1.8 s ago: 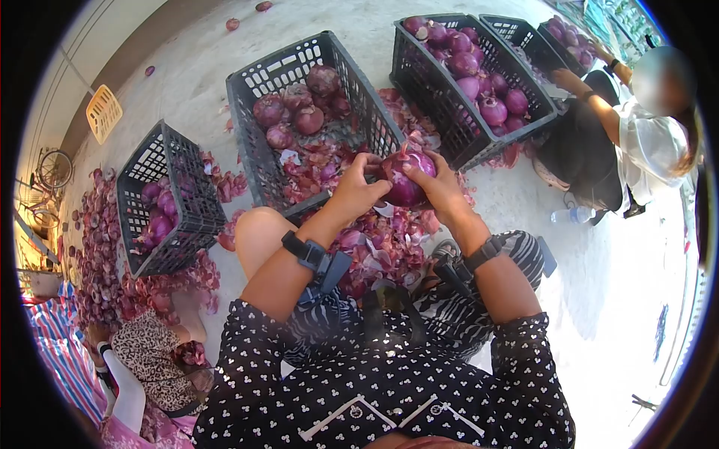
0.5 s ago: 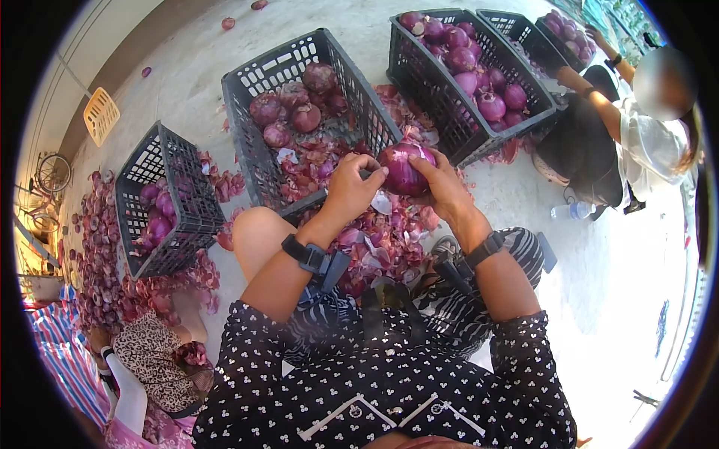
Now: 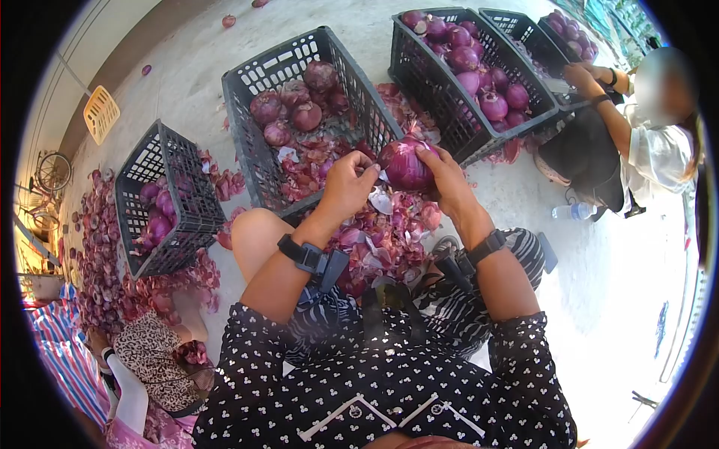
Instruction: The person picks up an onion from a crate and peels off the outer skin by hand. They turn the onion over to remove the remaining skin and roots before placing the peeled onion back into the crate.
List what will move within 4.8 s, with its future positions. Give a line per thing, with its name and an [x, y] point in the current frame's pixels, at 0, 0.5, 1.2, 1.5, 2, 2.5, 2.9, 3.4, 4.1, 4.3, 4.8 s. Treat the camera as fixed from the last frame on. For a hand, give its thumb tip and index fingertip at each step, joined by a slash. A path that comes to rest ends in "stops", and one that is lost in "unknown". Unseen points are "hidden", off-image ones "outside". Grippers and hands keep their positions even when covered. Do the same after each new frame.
left hand: [376, 168]/[370, 169] [383, 161]/[379, 167] [373, 168]/[369, 168] [354, 156]/[352, 157] [395, 175]/[396, 162] [395, 181]/[394, 168] [392, 180]/[391, 170] [382, 191]/[379, 184] [380, 196]/[378, 188] [378, 189]/[375, 178] [383, 171]/[380, 155]
right hand: [421, 146]/[420, 147] [423, 142]/[418, 144] [433, 138]/[418, 147] [440, 136]/[420, 144] [419, 146]/[405, 154] [420, 147]/[405, 156] [425, 143]/[407, 153] [431, 143]/[408, 153] [419, 152]/[430, 146] [430, 145]/[422, 142] [404, 180]/[425, 144]

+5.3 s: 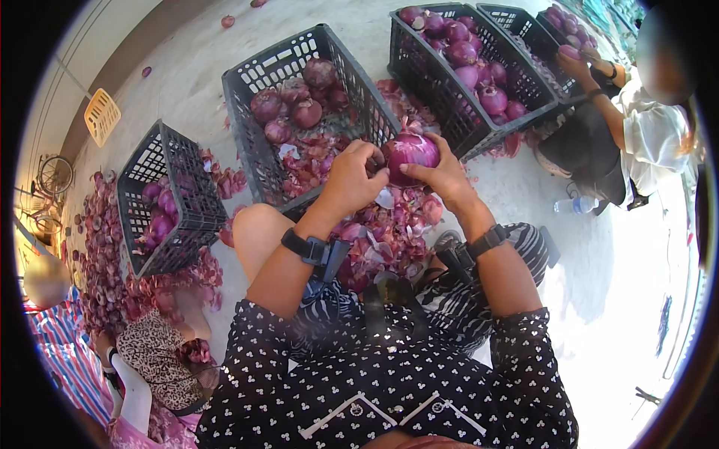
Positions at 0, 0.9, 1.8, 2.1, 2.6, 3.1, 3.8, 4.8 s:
large red onion: [410, 158] [408, 159] [411, 157] [419, 139] [428, 121] [397, 134] [408, 149] [419, 146]
left hand: [382, 170]/[377, 160] [380, 171]/[374, 165] [380, 155]/[374, 157] [358, 133]/[358, 137] [325, 128]/[330, 116] [389, 159]/[360, 115] [386, 164]/[370, 131] [388, 165]/[382, 154]
right hand: [403, 170]/[424, 135] [400, 174]/[426, 136] [405, 164]/[428, 134] [440, 131]/[427, 120] [476, 113]/[429, 105] [432, 130]/[422, 112] [422, 136]/[417, 121] [420, 135]/[437, 125]

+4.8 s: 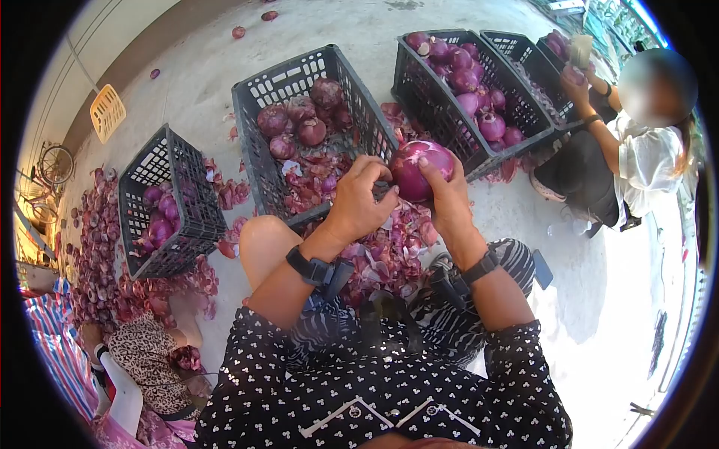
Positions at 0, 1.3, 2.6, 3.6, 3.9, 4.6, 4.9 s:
large red onion: [421, 171] [426, 171] [418, 180] stops
left hand: [391, 188]/[387, 176] [375, 168]/[376, 162] [385, 189]/[394, 172] [388, 196]/[386, 183] [383, 183]/[383, 176] [374, 168]/[371, 166] [392, 187]/[385, 172]
right hand: [423, 161]/[438, 150] [441, 156]/[438, 148] [420, 173]/[432, 153] [417, 179]/[432, 157] [439, 164]/[431, 155] [439, 164]/[428, 157] [426, 171]/[429, 155]

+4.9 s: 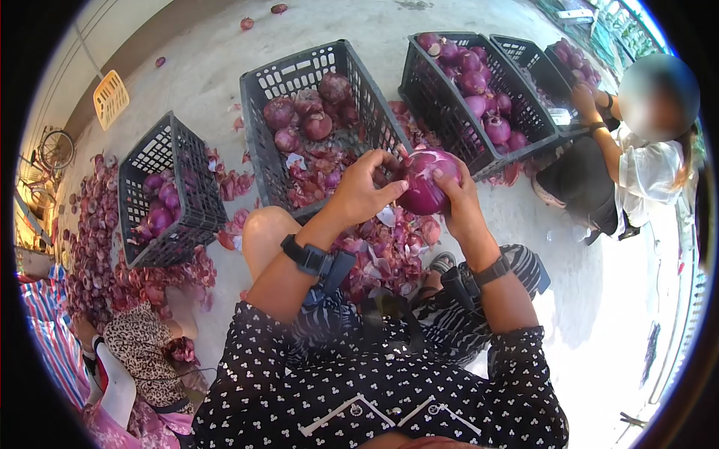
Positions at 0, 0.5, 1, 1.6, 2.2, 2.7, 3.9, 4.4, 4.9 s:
left hand: [402, 184]/[395, 169] [387, 185]/[389, 176] [399, 180]/[393, 175] [384, 161]/[382, 160] [379, 159]/[378, 161] [364, 153]/[362, 148] [401, 187]/[399, 156] [399, 179]/[396, 157] [398, 182]/[395, 179]
right hand: [437, 169]/[439, 154] [428, 180]/[431, 159] [441, 170]/[444, 153] [459, 160]/[436, 153] [450, 166]/[433, 154] [470, 163]/[436, 154] [451, 167]/[446, 150] [460, 162]/[453, 146] [447, 166]/[456, 146]

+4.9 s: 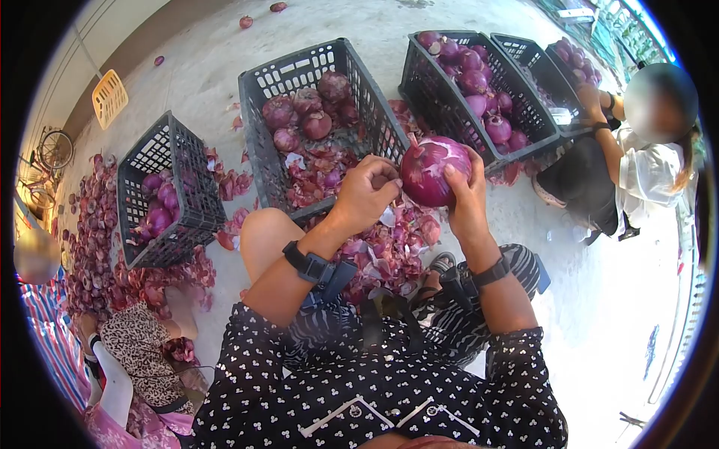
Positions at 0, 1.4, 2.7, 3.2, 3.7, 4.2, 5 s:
large red onion: [435, 172] [429, 177] [444, 167] [431, 174] [439, 166] [435, 167] [404, 169]
left hand: [397, 182]/[394, 179] [400, 176]/[398, 160] [382, 166]/[381, 159] [399, 182]/[396, 159] [404, 178]/[396, 170] [393, 173]/[391, 173] [398, 174]/[384, 138]
right hand: [447, 166]/[457, 146] [454, 165]/[448, 149] [478, 154]/[454, 145] [462, 161]/[444, 150] [470, 157]/[453, 144] [469, 155]/[445, 144] [419, 188]/[431, 145]

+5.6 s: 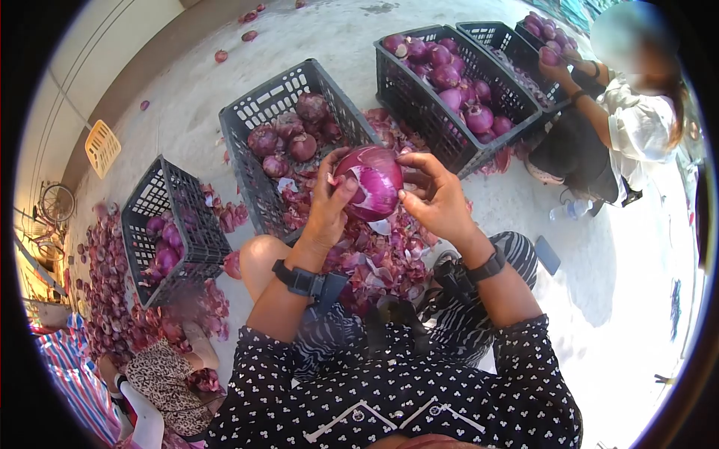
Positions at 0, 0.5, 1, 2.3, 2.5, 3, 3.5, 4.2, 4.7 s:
large red onion: [368, 183] [369, 186] [362, 186] [360, 184] [359, 185] [356, 183] [354, 183] [352, 189] [357, 182]
left hand: [359, 183]/[348, 150] [347, 171]/[350, 158] [360, 182]/[339, 160] [339, 178]/[337, 157] [336, 179]/[337, 157] [317, 170]/[341, 158] [318, 168]/[345, 158] [318, 169]/[351, 163] [320, 169]/[339, 162]
right hand: [402, 191]/[402, 159] [400, 191]/[401, 169] [398, 194]/[400, 186] [396, 191]/[399, 183] [412, 176]/[414, 171] [417, 168]/[424, 165] [405, 171]/[403, 162] [410, 192]/[393, 180] [376, 205]/[390, 172]

